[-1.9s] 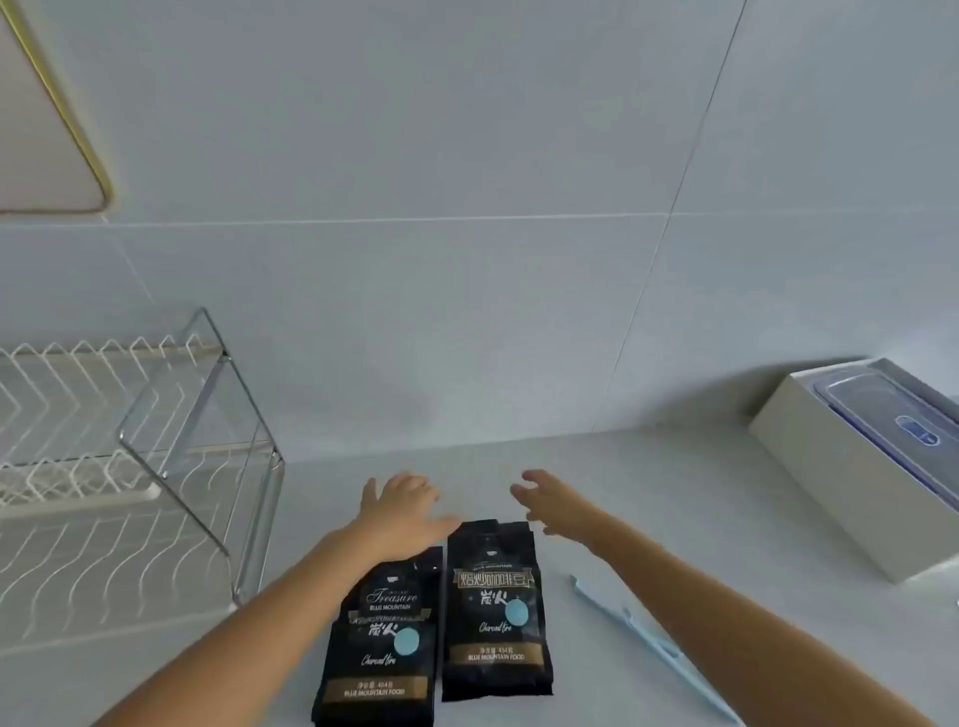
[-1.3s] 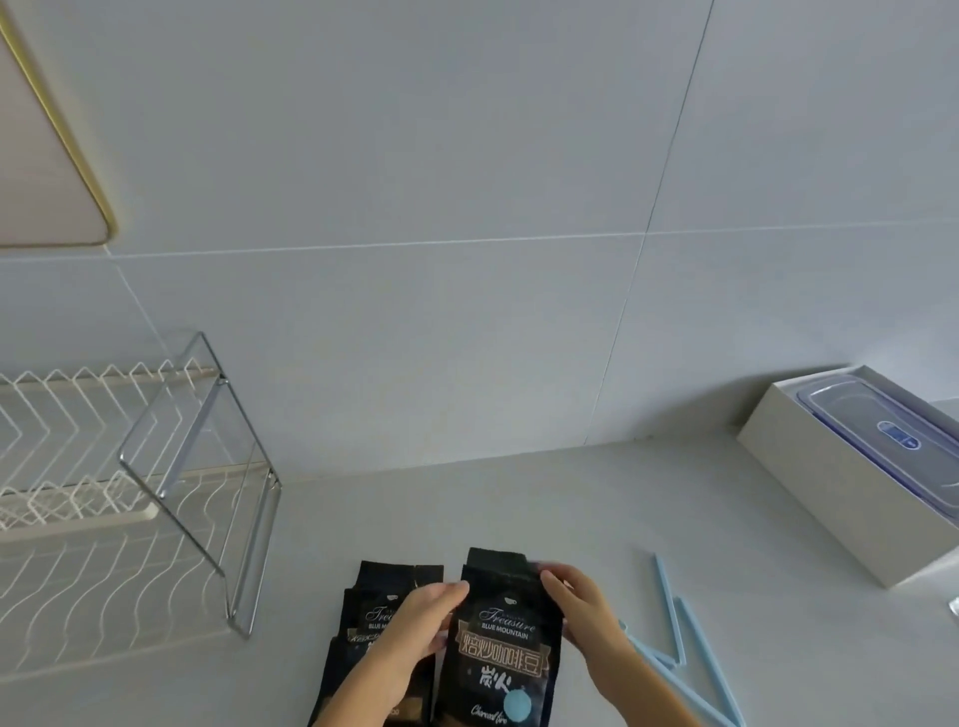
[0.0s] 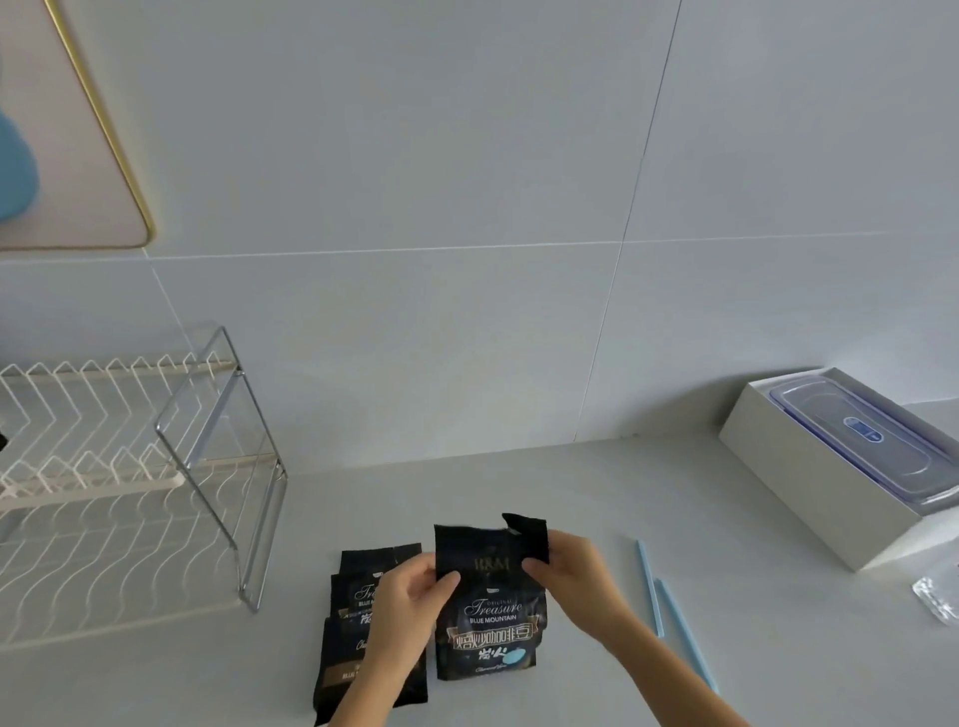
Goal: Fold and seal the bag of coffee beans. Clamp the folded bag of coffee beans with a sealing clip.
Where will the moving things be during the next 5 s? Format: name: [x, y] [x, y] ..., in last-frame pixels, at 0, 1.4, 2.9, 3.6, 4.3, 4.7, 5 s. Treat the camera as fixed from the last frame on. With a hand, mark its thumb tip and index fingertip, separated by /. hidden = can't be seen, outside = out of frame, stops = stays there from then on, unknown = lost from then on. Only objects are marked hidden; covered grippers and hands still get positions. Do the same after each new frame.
black coffee bean bag: [490, 603] [495, 612] [483, 597] [487, 626] stops
light blue sealing clip: [688, 636] [688, 636] [688, 636] [688, 636] [677, 651] [681, 568] [562, 544]
left hand: [456, 575]/[462, 566] [453, 577]/[464, 575] [462, 604]/[449, 556] [459, 603]/[461, 593] [454, 594]/[461, 589] stops
right hand: [529, 563]/[507, 540] [534, 557]/[546, 571] [531, 573]/[515, 562] [523, 591]/[519, 599] [697, 720]/[691, 695] [701, 617]/[699, 609] [608, 585]/[600, 573]

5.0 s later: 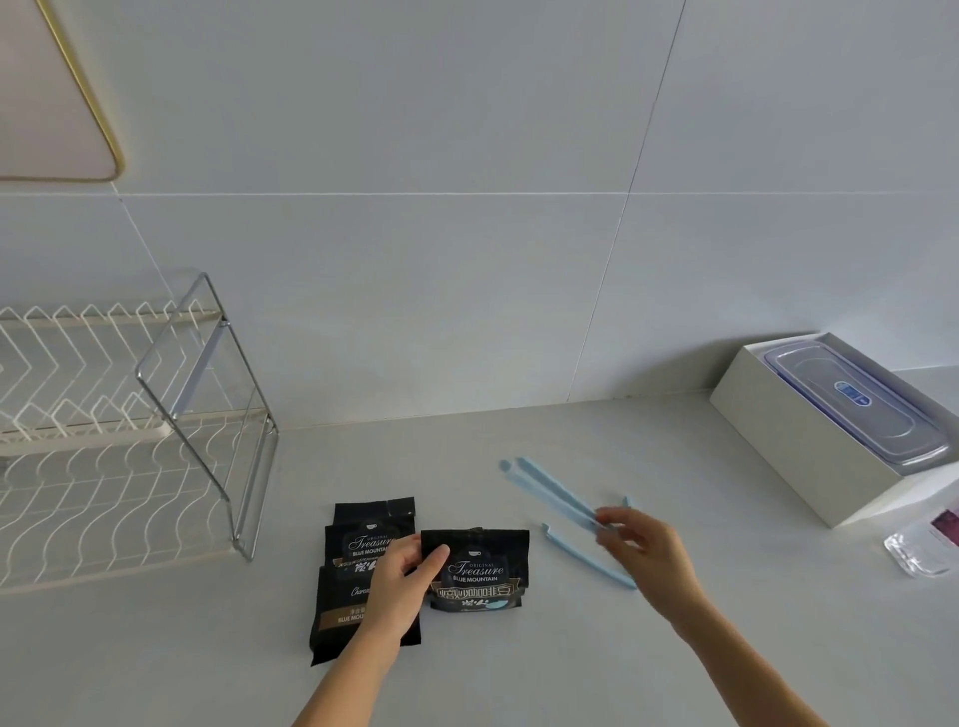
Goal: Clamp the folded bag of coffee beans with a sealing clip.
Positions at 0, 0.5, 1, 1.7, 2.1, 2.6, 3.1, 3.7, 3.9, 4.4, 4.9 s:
black coffee bean bag: [477, 571] [477, 576] [473, 574] [456, 589] [455, 585] [463, 587] [468, 588] [470, 587] [471, 587] [465, 594] [467, 596]
light blue sealing clip: [557, 498] [488, 550] [461, 542] [459, 547] [452, 550] [456, 559] [457, 565] [461, 562] [463, 561] [448, 568] [449, 572]
left hand: [447, 547]/[451, 539] [446, 553]/[445, 542] [448, 556]/[449, 540] [443, 568]/[448, 554] [430, 579]/[433, 562] [407, 566]/[428, 560] [404, 551]/[443, 567] [406, 553]/[426, 554] [408, 556]/[422, 555] [424, 549]/[432, 554] [423, 552]/[425, 554]
right hand: [598, 538]/[592, 526] [536, 548]/[537, 526] [505, 537]/[473, 510] [414, 554]/[427, 534] [397, 561]/[408, 544] [406, 548]/[416, 545] [411, 552]/[417, 553] [403, 560]/[415, 552] [404, 558]/[414, 548] [439, 551]/[437, 549] [454, 545]/[457, 548]

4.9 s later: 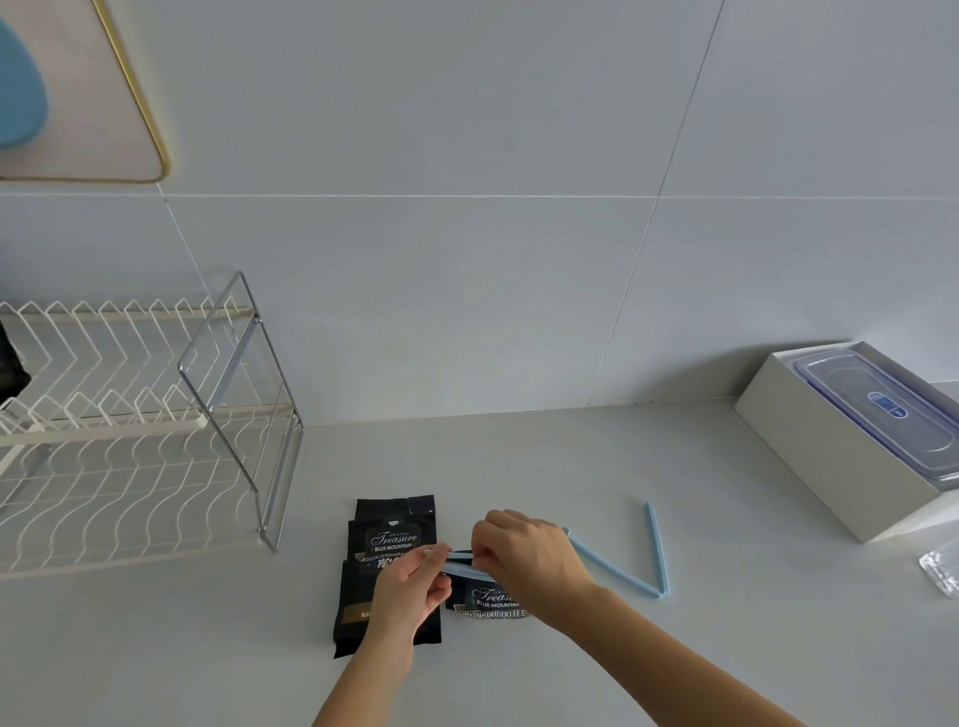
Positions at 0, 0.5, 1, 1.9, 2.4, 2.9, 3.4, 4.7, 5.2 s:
black coffee bean bag: [489, 595] [493, 596] [512, 591] [532, 599] [531, 599] [529, 605] [517, 598] [497, 616] [497, 620]
light blue sealing clip: [477, 570] [476, 570] [511, 568] [517, 560] [519, 561] [509, 568] [504, 565] [482, 593] [485, 595]
left hand: [445, 550]/[447, 552] [447, 551]/[453, 552] [507, 550]/[512, 543] [547, 534]/[550, 536] [545, 538]/[549, 538] [544, 551]/[547, 548] [481, 544]/[485, 538] [452, 556]/[478, 567] [463, 554]/[488, 569]
right hand: [477, 544]/[479, 547] [474, 555]/[474, 550] [533, 555]/[539, 556] [549, 548]/[548, 539] [554, 556]/[548, 551] [539, 560]/[531, 551] [528, 556]/[530, 544] [470, 567]/[479, 564] [470, 571]/[492, 573]

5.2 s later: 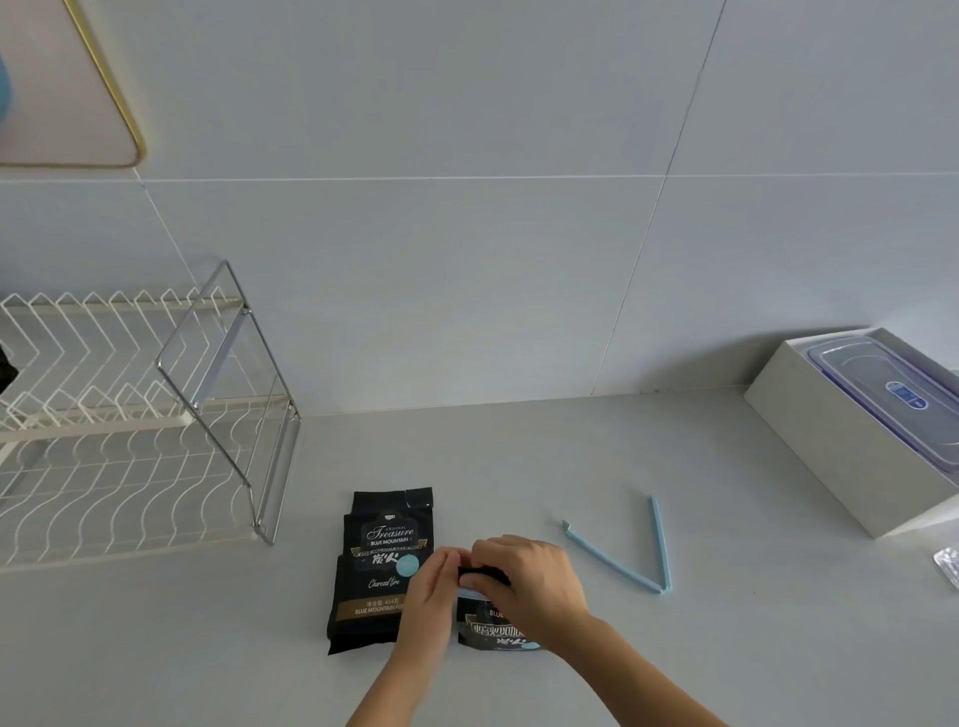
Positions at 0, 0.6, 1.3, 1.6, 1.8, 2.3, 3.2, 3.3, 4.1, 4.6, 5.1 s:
black coffee bean bag: [491, 621] [504, 616] [523, 616] [526, 614] [533, 613] [500, 600] [501, 612] [501, 610] [517, 617] [518, 607] [517, 608]
light blue sealing clip: [479, 595] [497, 597] [501, 585] [502, 592] [506, 581] [512, 561] [506, 580] [508, 579] [523, 594] [512, 586] [513, 588]
left hand: [457, 552]/[483, 567] [452, 555]/[477, 568] [569, 583]/[566, 570] [574, 603]/[569, 596] [573, 578]/[571, 571] [459, 534]/[480, 536] [460, 538]/[481, 560] [461, 538]/[482, 559] [479, 554]/[495, 568] [473, 542]/[495, 553] [498, 551]/[485, 568]
right hand: [464, 571]/[486, 573] [521, 526]/[526, 553] [561, 548]/[535, 555] [566, 553]/[542, 561] [566, 547]/[545, 554] [447, 546]/[455, 530] [466, 540]/[488, 557] [469, 538]/[492, 558] [481, 551]/[506, 570] [524, 582]/[532, 561] [520, 565]/[532, 571]

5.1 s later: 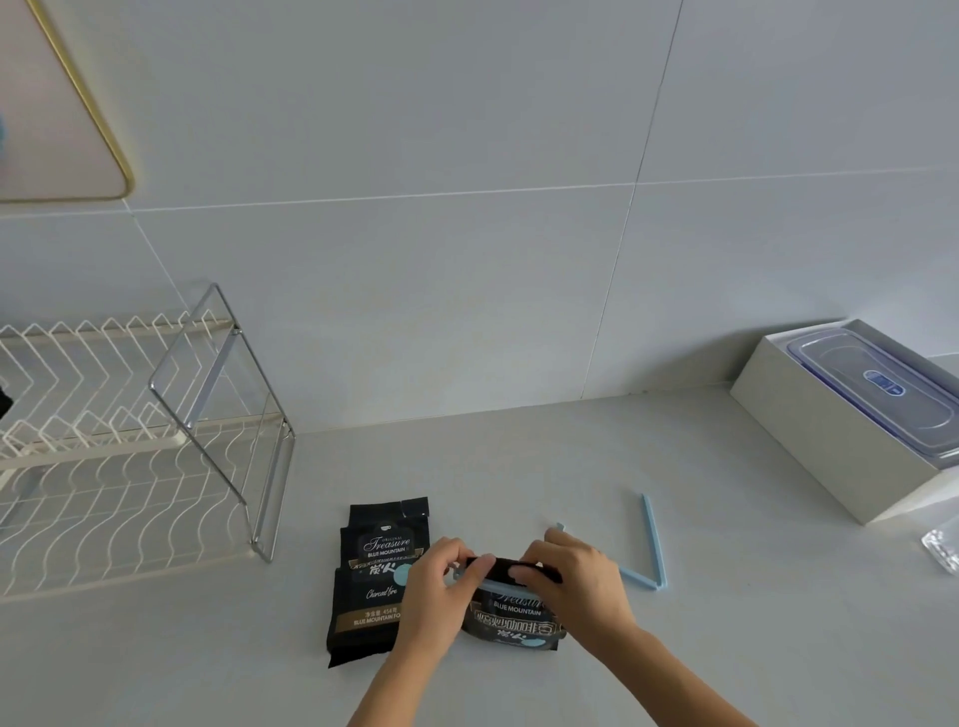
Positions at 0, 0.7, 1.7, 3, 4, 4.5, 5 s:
black coffee bean bag: [512, 609] [517, 610] [512, 610] [512, 607] [525, 604] [493, 603] [494, 607]
light blue sealing clip: [508, 589] [517, 591] [513, 586] [508, 584] [522, 573] [487, 571] [497, 578]
left hand: [492, 553]/[479, 571] [490, 584]/[481, 587] [492, 563]/[501, 557] [507, 577]/[507, 557] [522, 570]/[519, 546] [456, 562]/[460, 553] [463, 570]/[467, 565]
right hand: [513, 566]/[526, 572] [555, 577]/[571, 582] [532, 559]/[537, 569] [552, 576]/[544, 561] [547, 572]/[546, 548] [472, 551]/[470, 540] [466, 548]/[464, 561]

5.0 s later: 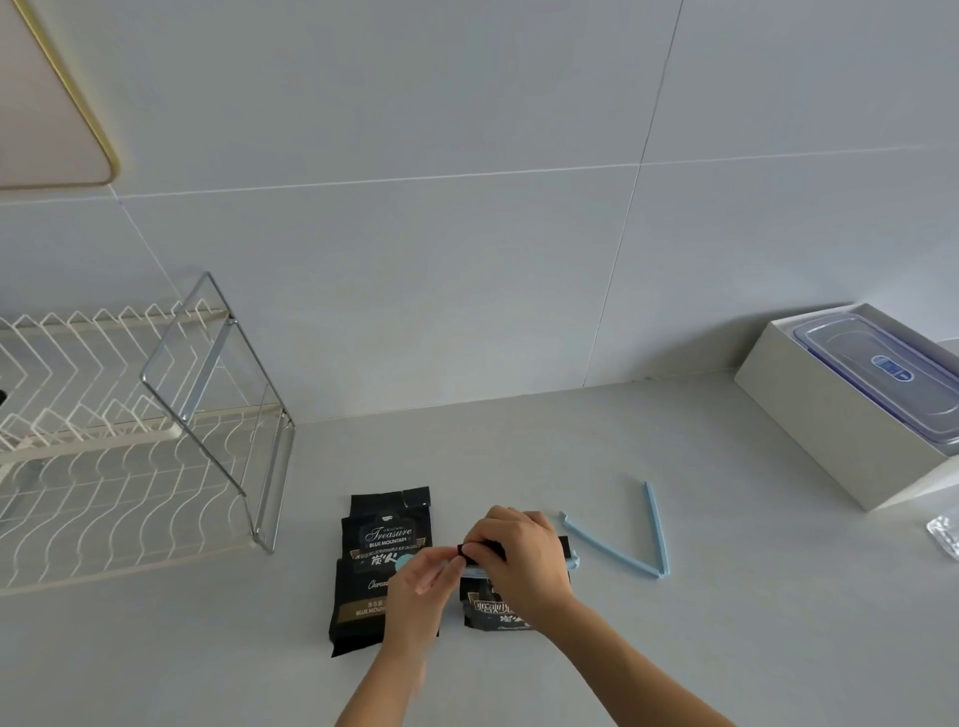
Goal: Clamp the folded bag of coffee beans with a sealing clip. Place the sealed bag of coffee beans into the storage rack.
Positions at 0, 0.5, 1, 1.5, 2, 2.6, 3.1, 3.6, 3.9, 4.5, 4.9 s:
black coffee bean bag: [496, 598] [504, 593] [513, 568] [490, 522] [432, 451] outside outside outside outside stops
light blue sealing clip: [499, 570] [497, 568] [513, 536] [488, 488] [424, 406] outside outside outside outside stops
left hand: [464, 561]/[468, 556] [464, 555]/[463, 550] [460, 535]/[456, 535] [456, 523]/[455, 492] [380, 459]/[372, 424] outside outside outside outside [281, 461]/[276, 414] [338, 562]/[337, 563]
right hand: [467, 539]/[466, 552] [495, 520]/[484, 524] [556, 562]/[549, 548] [538, 512]/[537, 489] [484, 428]/[476, 418] [2, 347]/outside outside outside/[3, 291] outside [346, 444]/[366, 401] [406, 518]/[433, 513]

